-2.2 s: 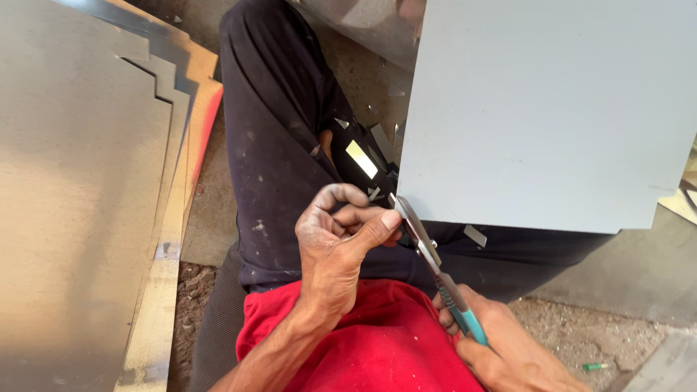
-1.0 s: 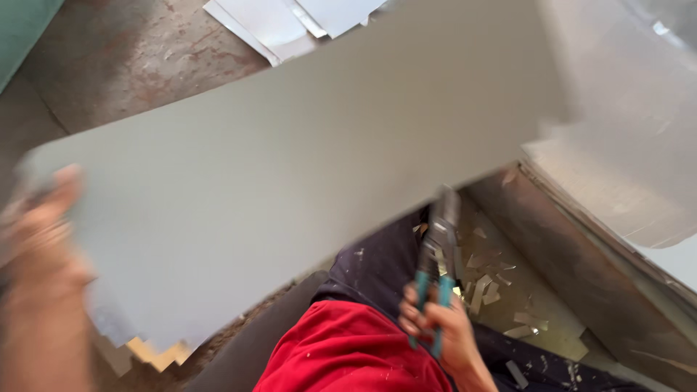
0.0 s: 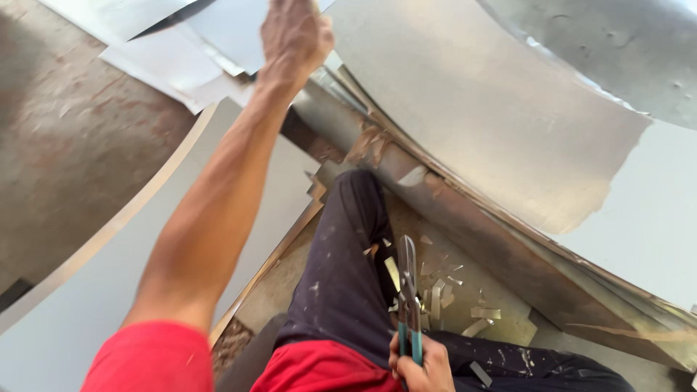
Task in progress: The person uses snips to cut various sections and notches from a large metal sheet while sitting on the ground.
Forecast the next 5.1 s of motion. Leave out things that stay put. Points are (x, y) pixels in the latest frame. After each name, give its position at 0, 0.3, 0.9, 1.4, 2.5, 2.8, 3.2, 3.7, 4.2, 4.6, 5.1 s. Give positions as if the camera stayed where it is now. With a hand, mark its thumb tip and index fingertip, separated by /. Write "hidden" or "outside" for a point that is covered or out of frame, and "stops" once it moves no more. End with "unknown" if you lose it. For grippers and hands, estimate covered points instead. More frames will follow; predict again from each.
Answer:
teal-handled tin snips: (408, 305) (416, 293) (406, 275) (402, 265) (463, 361) (472, 351) (483, 356) outside (518, 371) (512, 371) (461, 342)
shiny metal sheet with grey end: (490, 120) (510, 137) (475, 164) (467, 172) (558, 258) (579, 270) (578, 273) (476, 206) (455, 218) (454, 221) (507, 215)
left hand: (323, 15)/outside (327, 143)/(337, 139) (335, 213)/(329, 207) (331, 216)/(300, 213) (452, 236)/(456, 232) (451, 236)/(457, 237) (473, 194)/(445, 211) (524, 266)/(520, 284) (552, 300)/(554, 309) (556, 293)/(557, 297) (428, 239)/(418, 212)
right hand: (407, 363)/(397, 351) (415, 332)/(404, 329) (434, 315)/(413, 279) (437, 291)/(425, 287) outside/(439, 382) outside/(462, 382) outside outside (470, 390)/(471, 372) outside/(454, 380) outside/(445, 353)

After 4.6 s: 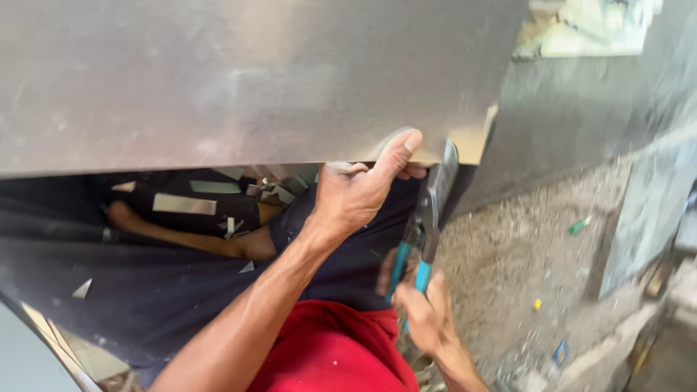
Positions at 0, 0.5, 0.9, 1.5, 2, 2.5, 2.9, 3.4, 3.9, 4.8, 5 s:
teal-handled tin snips: (426, 223) (370, 245) (380, 245) (345, 235) (354, 249) (399, 225) (430, 232) (433, 216) (438, 239) (393, 227) (353, 224)
shiny metal sheet with grey end: (261, 82) (210, 71) (189, 90) (178, 106) (178, 89) (191, 46) (271, 99) (216, 87) (209, 83) outside outside
left hand: (415, 141)/(418, 132) (228, 242)/(187, 188) (230, 256)/(192, 202) (219, 258)/(191, 197) (225, 257)/(190, 248) (311, 159)/(312, 159) (416, 175)/(423, 166) (385, 172)/(392, 166) (427, 177)/(417, 171) (251, 198)/(213, 152) outside
right hand: (402, 292)/(390, 282) (407, 319)/(366, 262) (426, 309)/(380, 250) (387, 296)/(365, 266) (384, 291)/(378, 283) (390, 291)/(380, 269) (412, 291)/(401, 240) (435, 267)/(433, 256) (433, 299)/(422, 287) (382, 279)/(372, 270) (359, 281)/(346, 278)

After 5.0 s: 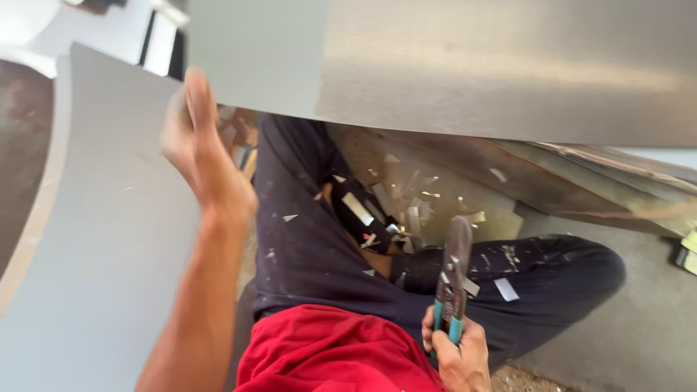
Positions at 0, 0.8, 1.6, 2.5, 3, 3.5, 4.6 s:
teal-handled tin snips: (453, 281) (378, 236) (430, 262) (471, 309) (466, 302) (468, 284) (441, 282)
shiny metal sheet with grey end: (441, 65) (406, 91) (431, 121) (426, 169) (414, 160) (414, 149) (426, 101)
left hand: (194, 85)/(220, 95) (311, 161)/(325, 155) (349, 151)/(350, 183) (481, 248)/(483, 249) (469, 253)/(471, 251) (469, 243)/(469, 246) (373, 220)/(356, 179)
right hand: (435, 333)/(424, 323) (378, 296)/(364, 271) (436, 314)/(417, 300) (445, 355)/(437, 314) (443, 339)/(436, 317) (437, 306)/(425, 296) (457, 342)/(428, 297)

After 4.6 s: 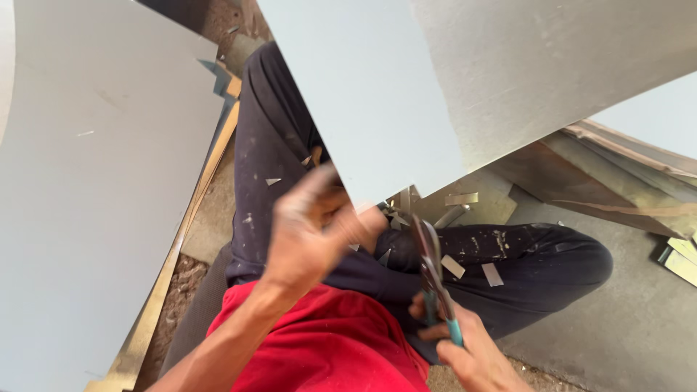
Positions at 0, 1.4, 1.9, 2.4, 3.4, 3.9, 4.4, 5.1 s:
teal-handled tin snips: (435, 281) (425, 264) (443, 264) (441, 310) (485, 316) (480, 321) (487, 310) (482, 320)
shiny metal sheet with grey end: (457, 76) (454, 110) (451, 118) (466, 95) (479, 136) (478, 138) (462, 142) (513, 137)
left hand: (372, 213)/(358, 161) (408, 206)/(403, 163) (428, 216)/(424, 176) (446, 215)/(454, 193) (508, 250)/(515, 257) (515, 251)/(516, 248) (509, 249)/(512, 243) (365, 179)/(370, 167)
right hand: (443, 348)/(418, 294) (418, 337)/(404, 279) (443, 323)/(437, 312) (433, 364)/(421, 351) (457, 366)/(447, 325) (444, 370)/(441, 333) (455, 359)/(452, 330) (446, 370)/(437, 329)

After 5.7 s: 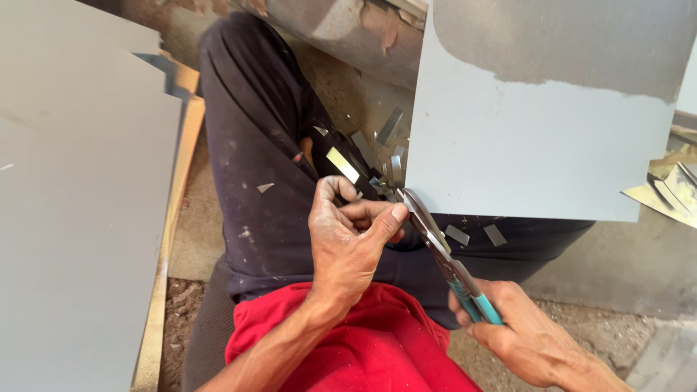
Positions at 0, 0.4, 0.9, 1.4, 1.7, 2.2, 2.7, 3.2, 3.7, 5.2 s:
teal-handled tin snips: (446, 259) (462, 277) (445, 210) (323, 275) (318, 266) (308, 247) (329, 226) (324, 245) (330, 239) (349, 246)
shiny metal sheet with grey end: (544, 109) (541, 36) (331, 61) (141, 272) outside (0, 346) outside outside (31, 276) (2, 112)
left hand: (397, 206)/(356, 199) (498, 280)/(475, 227) outside unknown
right hand: (477, 335)/(470, 317) (460, 292)/(456, 279) (448, 261)/(426, 247) (347, 308)/(329, 310) (339, 309)/(319, 307) (319, 293)/(300, 288) (334, 273)/(314, 264) (333, 286)/(313, 278) (341, 283)/(321, 276) (360, 295)/(345, 286)

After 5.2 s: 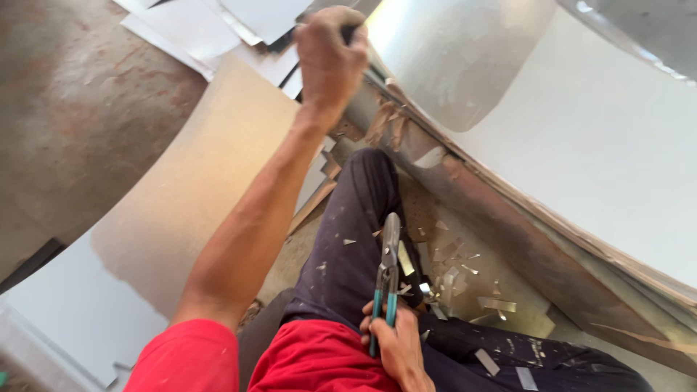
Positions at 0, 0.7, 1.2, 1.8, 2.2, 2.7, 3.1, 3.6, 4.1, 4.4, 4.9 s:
teal-handled tin snips: (387, 278) (394, 221) (393, 210) (421, 290) (439, 341) (452, 312) (448, 283) (463, 276) (484, 325) (512, 338) (505, 300)
shiny metal sheet with wide grey area: (555, 120) (468, 116) (451, 126) (490, 95) (511, 156) (548, 179) (549, 191) (550, 197) (563, 206) (481, 165) (473, 164)
left hand: (370, 23)/(364, 17) (341, 156)/(333, 148) (342, 149)/(309, 145) (377, 16)/(358, 55) (454, 171)/(447, 178) (433, 171)/(437, 172) (428, 170)/(440, 173) (431, 174)/(436, 171) (474, 157)/(455, 182) (529, 224)/(524, 235) (544, 231)/(544, 235)
right hand: (377, 324)/(368, 312) (417, 265)/(390, 243) (415, 244)/(408, 244) (432, 328)/(431, 320) (425, 389)/(419, 382) (431, 356)/(425, 324) (431, 325)/(428, 303) (453, 313)/(457, 303) (478, 373)/(480, 368) (454, 348)/(466, 326) (453, 314)/(459, 302)

